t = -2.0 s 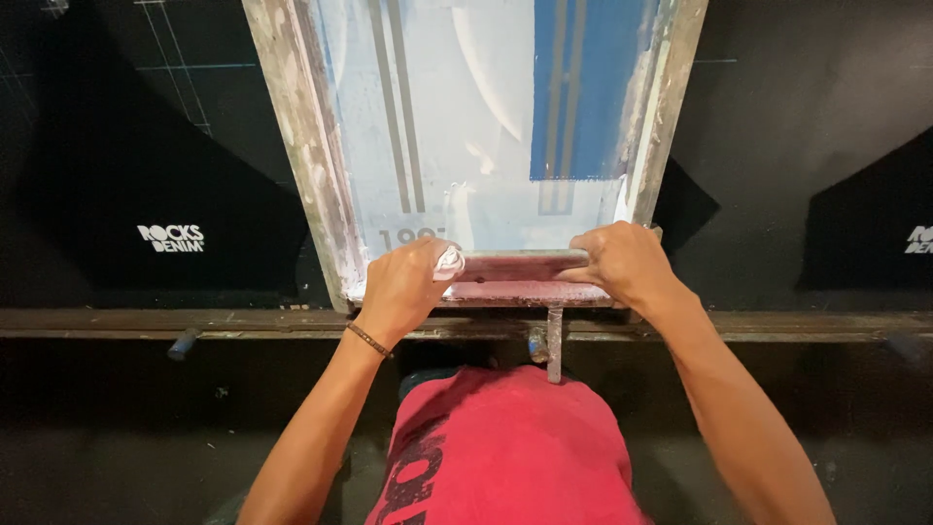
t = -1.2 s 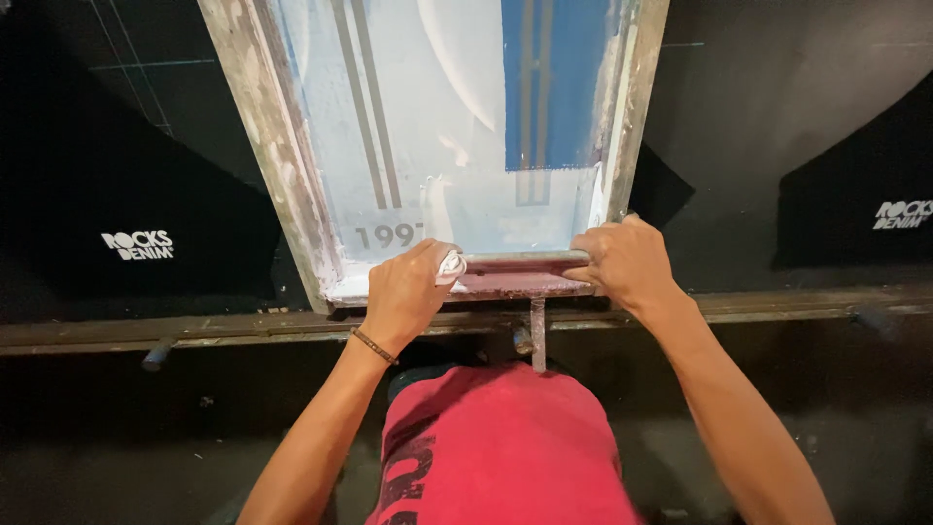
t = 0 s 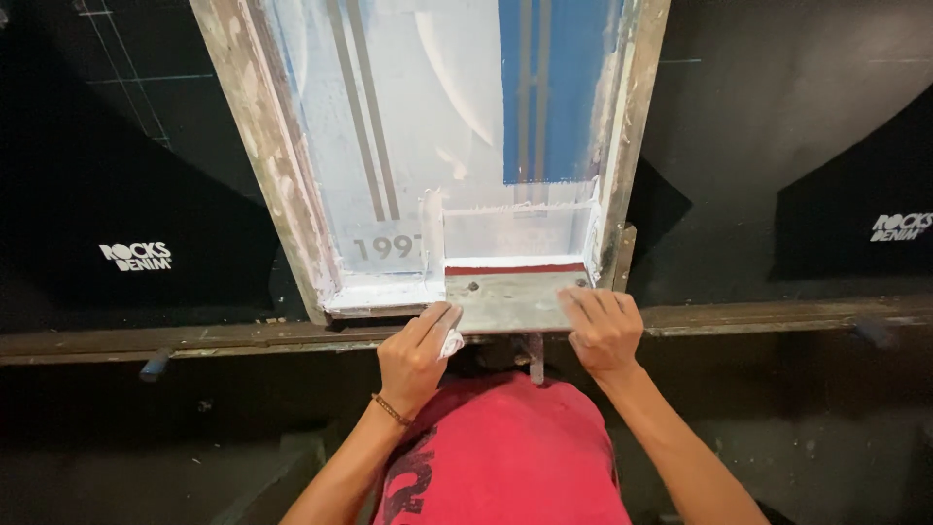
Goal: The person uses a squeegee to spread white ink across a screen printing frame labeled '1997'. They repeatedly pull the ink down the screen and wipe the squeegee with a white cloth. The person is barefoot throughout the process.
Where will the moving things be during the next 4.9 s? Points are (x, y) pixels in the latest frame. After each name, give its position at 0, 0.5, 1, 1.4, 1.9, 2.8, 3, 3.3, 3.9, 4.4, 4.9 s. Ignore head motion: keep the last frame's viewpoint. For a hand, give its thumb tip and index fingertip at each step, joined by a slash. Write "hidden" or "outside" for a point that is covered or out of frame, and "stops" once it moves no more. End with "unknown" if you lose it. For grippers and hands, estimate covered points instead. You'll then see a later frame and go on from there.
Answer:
wooden screen printing frame marked 1997: (446, 146) (446, 146) (446, 146) (446, 146) (446, 146) (446, 146) (446, 146) (439, 94) (429, 94) (414, 110) (415, 142)
metal-handled squeegee: (516, 298) (517, 229) (510, 291) (514, 303) (511, 319) (597, 220) (621, 206) (639, 206) (634, 197) (636, 186) (639, 184)
crumpled white cloth: (450, 343) (443, 279) (445, 339) (449, 350) (445, 367) (263, 269) (244, 238) (257, 216) (248, 219) stops
left hand: (460, 323)/(455, 301) (457, 261)/(454, 240) (457, 324)/(454, 302) (461, 335)/(457, 312) (462, 361)/(453, 328) (275, 244)/(275, 233) (258, 221)/(254, 202) (275, 207)/(269, 181) (262, 203)/(262, 185) (253, 204)/(247, 184) (254, 197)/(244, 172)
right hand: (580, 310)/(567, 296) (598, 235)/(572, 232) (576, 304)/(556, 290) (582, 311)/(557, 302) (574, 328)/(557, 320) (610, 261)/(641, 242) (605, 247)/(629, 238) (622, 235)/(636, 253) (632, 226)/(640, 240) (626, 222)/(641, 244) (637, 233)/(651, 220)

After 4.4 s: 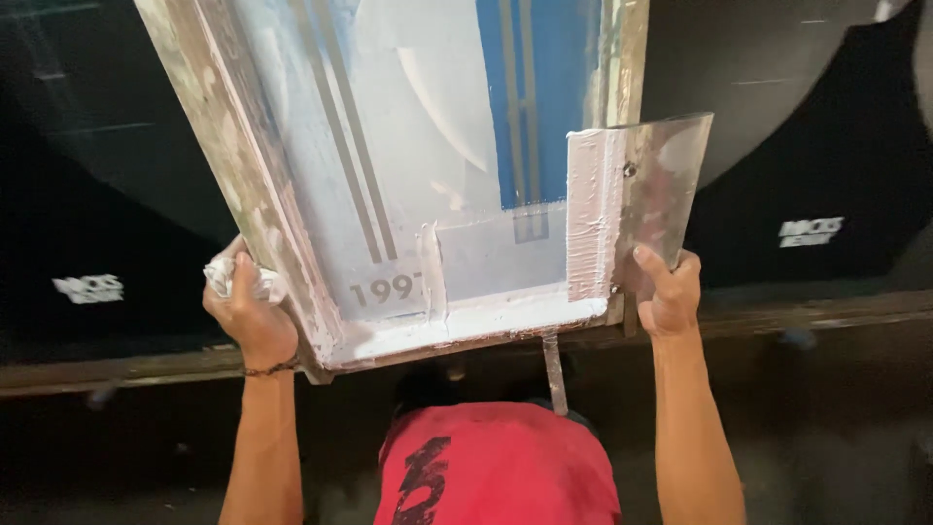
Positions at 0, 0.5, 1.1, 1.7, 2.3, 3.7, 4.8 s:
wooden screen printing frame marked 1997: (415, 163) (415, 187) (431, 182) (420, 170) (420, 180) (436, 188) (436, 188)
metal-handled squeegee: (631, 209) (632, 205) (653, 209) (638, 215) (632, 218) (583, 255) (512, 295)
crumpled white cloth: (236, 279) (240, 279) (248, 274) (243, 276) (246, 274) (178, 315) (452, 301)
left hand: (248, 256)/(241, 236) (249, 250)/(238, 225) (258, 261)/(252, 225) (258, 251)/(249, 226) (258, 248)/(250, 224) (152, 296)/(181, 290) (452, 308)/(445, 296)
right hand: (625, 244)/(641, 265) (636, 253)/(647, 239) (651, 256)/(648, 244) (644, 267)/(649, 259) (631, 257)/(628, 277) (610, 294)/(630, 255) (548, 299)/(570, 285)

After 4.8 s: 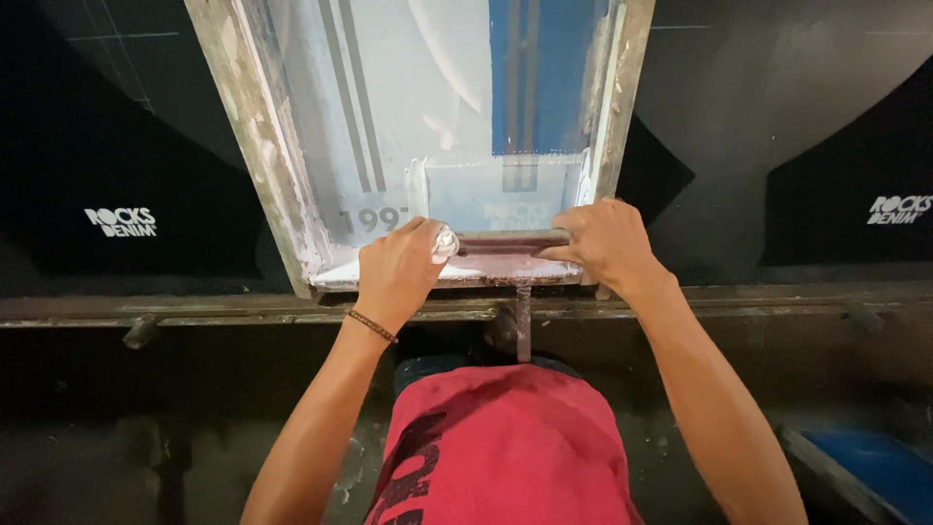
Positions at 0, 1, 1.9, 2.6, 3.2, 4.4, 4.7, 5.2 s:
metal-handled squeegee: (507, 245) (506, 214) (504, 201) (506, 288) (503, 301) (627, 188) stops
crumpled white cloth: (445, 245) (443, 254) (438, 253) (446, 336) (443, 352) (228, 230) (228, 215) (214, 195)
left hand: (445, 251)/(438, 239) (450, 231)/(447, 218) (434, 222)/(443, 210) (444, 308)/(453, 295) (448, 327)/(451, 310) (243, 209)/(246, 197) (238, 195)/(246, 180) (220, 166)/(242, 188)
right hand: (544, 253)/(569, 241) (565, 201)/(568, 203) (589, 199)/(558, 193) (574, 295)/(552, 283) (566, 314)/(552, 306) (617, 222)/(625, 238) (628, 214)/(629, 235) (629, 223)/(630, 236)

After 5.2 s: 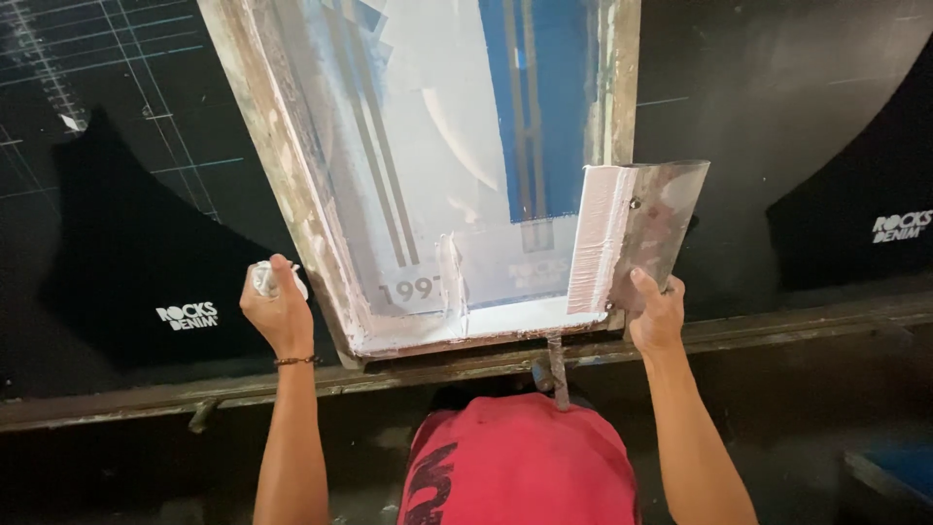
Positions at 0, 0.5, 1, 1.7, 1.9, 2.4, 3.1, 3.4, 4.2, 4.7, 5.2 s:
wooden screen printing frame marked 1997: (443, 166) (441, 162) (440, 170) (427, 183) (431, 190) (452, 190) (449, 190) (454, 192) stops
metal-handled squeegee: (633, 238) (634, 242) (627, 233) (628, 219) (638, 214) (649, 221) (641, 227) (642, 229) (581, 260) (531, 308) (529, 313)
crumpled white cloth: (268, 279) (302, 279) (308, 282) (310, 284) (309, 283) (312, 281) (314, 283) (316, 284) (297, 309) (473, 316) (472, 318)
left hand: (274, 254)/(290, 269) (301, 261)/(310, 251) (308, 261)/(315, 246) (312, 264)/(304, 236) (309, 263)/(300, 238) (310, 262)/(305, 239) (313, 263)/(306, 241) (311, 264)/(305, 240) (312, 279)/(316, 281) (481, 323)/(480, 296) (476, 328)/(475, 301)
right hand: (634, 268)/(637, 280) (639, 264)/(642, 284) (641, 253)/(645, 278) (645, 248)/(645, 271) (646, 246)/(644, 268) (659, 256)/(662, 277) (646, 260)/(651, 289) (650, 262)/(652, 288) (607, 282)/(623, 284) (568, 314)/(586, 290) (562, 315)/(591, 298)

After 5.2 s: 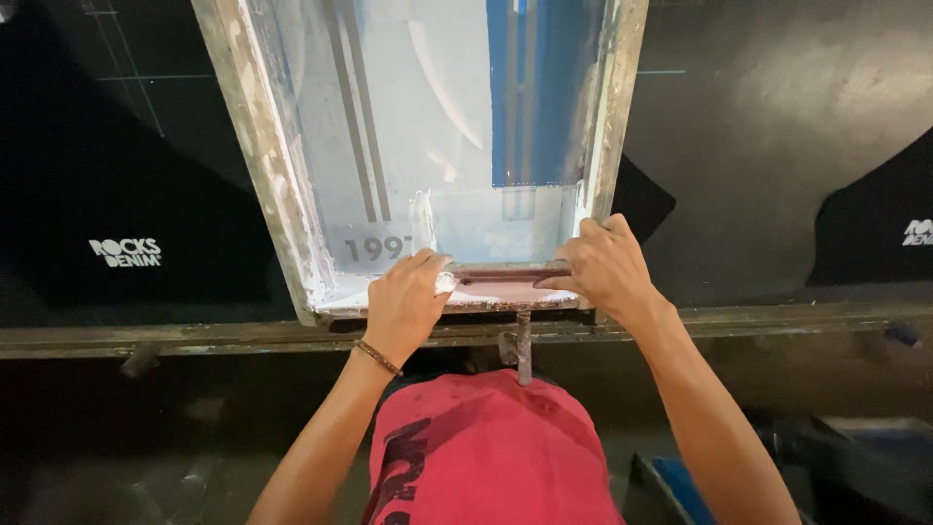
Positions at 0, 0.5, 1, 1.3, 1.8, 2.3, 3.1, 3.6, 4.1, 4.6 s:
wooden screen printing frame marked 1997: (434, 144) (434, 144) (434, 144) (434, 144) (434, 144) (434, 144) (434, 144) (434, 144) (434, 144) (429, 95)
metal-handled squeegee: (507, 280) (513, 260) (513, 253) (510, 296) (508, 232) (510, 281) (509, 318) (508, 326) (584, 227) (630, 215)
crumpled white cloth: (445, 280) (439, 257) (446, 302) (449, 345) (440, 281) (447, 333) (446, 366) (437, 366) (278, 270) (266, 241)
left hand: (447, 292)/(449, 262) (451, 266)/(445, 233) (443, 276)/(454, 262) (446, 332)/(453, 305) (435, 253)/(448, 241) (444, 318)/(452, 295) (446, 349)/(451, 326) (440, 351)/(449, 324) (297, 241)/(289, 232) (259, 211)/(266, 199)
right hand: (542, 285)/(575, 271) (541, 266)/(582, 251) (582, 255)/(559, 246) (573, 305)/(559, 284) (581, 224)/(561, 223) (566, 286)/(557, 271) (563, 319)/(552, 307) (575, 326)/(561, 316) (606, 262)/(622, 268) (622, 238)/(629, 258)

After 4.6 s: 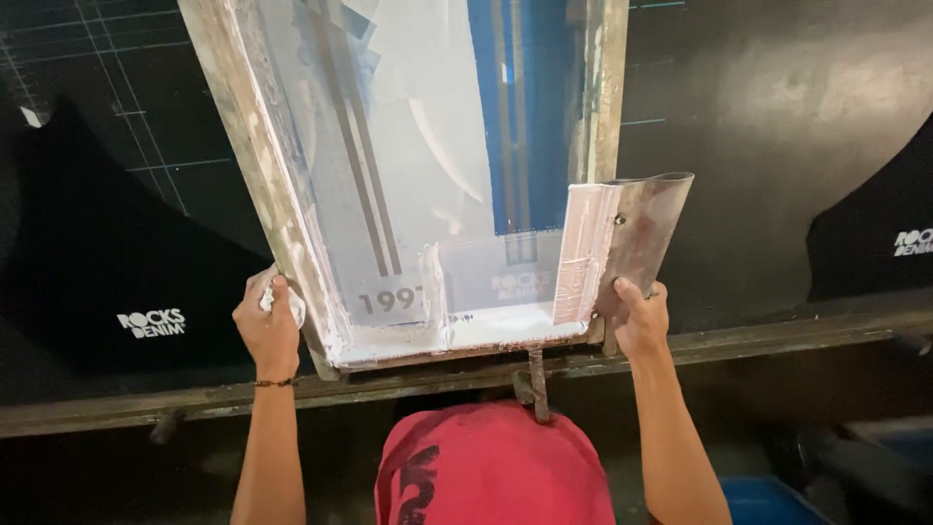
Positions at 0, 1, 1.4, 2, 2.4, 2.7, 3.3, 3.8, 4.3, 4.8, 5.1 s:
wooden screen printing frame marked 1997: (429, 169) (412, 189) (415, 208) (420, 216) (430, 218) (414, 216) (419, 204) (428, 205) (432, 201) (440, 219) (445, 219)
metal-handled squeegee: (615, 252) (606, 234) (620, 227) (627, 231) (639, 234) (621, 234) (616, 234) (610, 238) (599, 248) stops
crumpled white cloth: (281, 302) (279, 313) (278, 310) (284, 308) (285, 304) (283, 307) (286, 309) (289, 307) (282, 353) (318, 377) (314, 364)
left hand: (275, 274)/(280, 262) (271, 279)/(295, 284) (268, 290)/(275, 267) (281, 277)/(287, 260) (280, 277)/(285, 259) (278, 280)/(288, 264) (282, 284)/(290, 265) (281, 284)/(291, 263) (242, 337)/(262, 316) (286, 348)/(321, 360) (312, 329)/(319, 341)
right hand: (611, 274)/(619, 291) (611, 264)/(618, 283) (619, 259)/(632, 287) (622, 266)/(620, 287) (631, 270)/(632, 289) (614, 264)/(616, 280) (610, 265)/(611, 282) (607, 269)/(612, 298) (605, 278)/(615, 310) (597, 289)/(608, 317) (603, 283)/(613, 313)

